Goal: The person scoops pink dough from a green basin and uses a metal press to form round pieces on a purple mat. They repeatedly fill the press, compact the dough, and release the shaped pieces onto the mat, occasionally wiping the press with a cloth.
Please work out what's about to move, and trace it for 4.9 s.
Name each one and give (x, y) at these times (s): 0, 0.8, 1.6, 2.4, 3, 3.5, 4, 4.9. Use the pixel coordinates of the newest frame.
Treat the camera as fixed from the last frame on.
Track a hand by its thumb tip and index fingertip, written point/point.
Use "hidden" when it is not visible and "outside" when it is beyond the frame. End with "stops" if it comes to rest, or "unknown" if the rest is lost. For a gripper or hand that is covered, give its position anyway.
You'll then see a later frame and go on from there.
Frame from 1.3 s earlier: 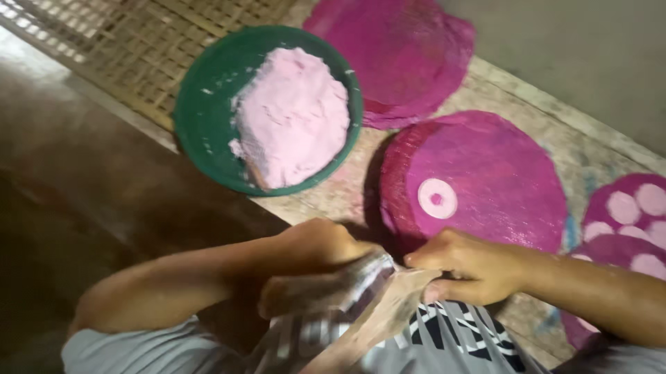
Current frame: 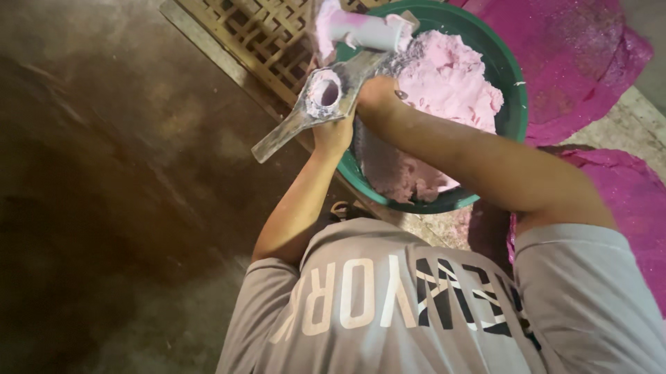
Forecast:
metal dough press with handles and white plunger: (331, 83) (362, 89) (393, 130) (413, 122) (401, 66) (383, 31) (593, 210) (660, 291)
wooden dough spatula: hidden (465, 157) (474, 159) (498, 155) (454, 173) (459, 164) (387, 184) (387, 184)
left hand: (354, 96)/(346, 92) (383, 103)/(366, 62) (398, 149)/(411, 101) (410, 144)/(422, 106) (405, 101)/(405, 51) (389, 64)/(374, 29) (505, 235)/(529, 218) (652, 265)/outside
right hand: (364, 106)/(364, 108) (489, 162)/(472, 152) (515, 175)/(511, 166) (464, 164)/(460, 149) (464, 178)/(461, 148) (455, 175)/(448, 146) outside outside/(621, 309)

